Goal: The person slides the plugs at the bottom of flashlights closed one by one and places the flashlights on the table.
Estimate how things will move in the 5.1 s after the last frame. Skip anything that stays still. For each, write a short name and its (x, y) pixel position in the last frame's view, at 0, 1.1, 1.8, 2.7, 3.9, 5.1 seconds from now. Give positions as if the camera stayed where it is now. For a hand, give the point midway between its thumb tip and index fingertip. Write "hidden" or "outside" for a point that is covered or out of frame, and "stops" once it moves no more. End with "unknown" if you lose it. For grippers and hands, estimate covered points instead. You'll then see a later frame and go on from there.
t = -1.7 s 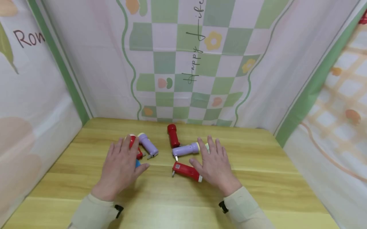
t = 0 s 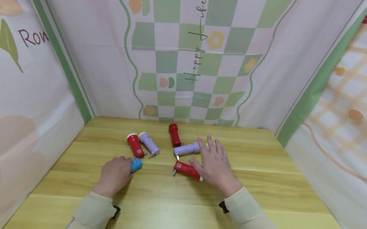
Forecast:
blue flashlight: (133, 167) (133, 166) (135, 164) (143, 162) (152, 164) (158, 169)
left hand: (139, 171) (137, 170) (142, 166) (153, 163) (163, 160) (171, 169)

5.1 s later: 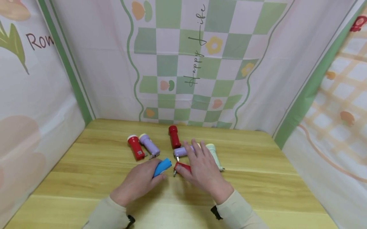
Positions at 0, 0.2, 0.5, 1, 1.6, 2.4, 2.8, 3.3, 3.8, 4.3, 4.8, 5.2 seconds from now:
blue flashlight: (159, 169) (159, 169) (161, 170) (162, 170) (164, 171) (165, 174) (166, 175) stops
left hand: (171, 170) (172, 169) (173, 170) (174, 170) (176, 171) (178, 172) stops
right hand: (188, 154) (188, 155) (187, 155) (185, 156) (183, 158) (179, 161) (178, 162) (178, 163) (178, 166) (177, 168) stops

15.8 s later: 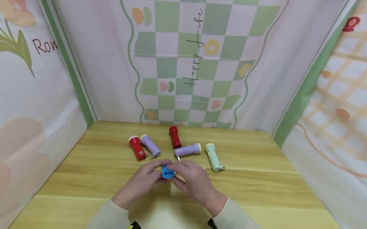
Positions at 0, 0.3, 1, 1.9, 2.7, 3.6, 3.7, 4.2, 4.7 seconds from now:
blue flashlight: (167, 172) (167, 169) (166, 166) (149, 161) (134, 158) (125, 162) stops
left hand: (175, 166) (174, 163) (173, 158) (156, 155) (141, 152) (133, 156) (133, 157) (132, 158) (128, 159)
right hand: (176, 173) (175, 174) (174, 174) (181, 168) (184, 166) (186, 166) stops

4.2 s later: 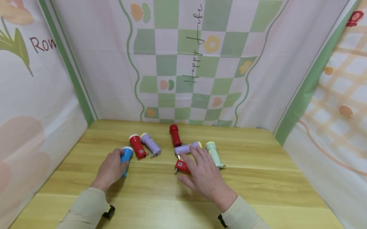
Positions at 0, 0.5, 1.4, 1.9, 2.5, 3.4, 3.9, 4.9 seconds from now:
blue flashlight: (125, 161) (123, 162) (124, 160) (124, 160) hidden hidden (121, 154) (121, 154)
left hand: (133, 157) (129, 158) (131, 163) (132, 162) (139, 150) (154, 152) (151, 155) (149, 155)

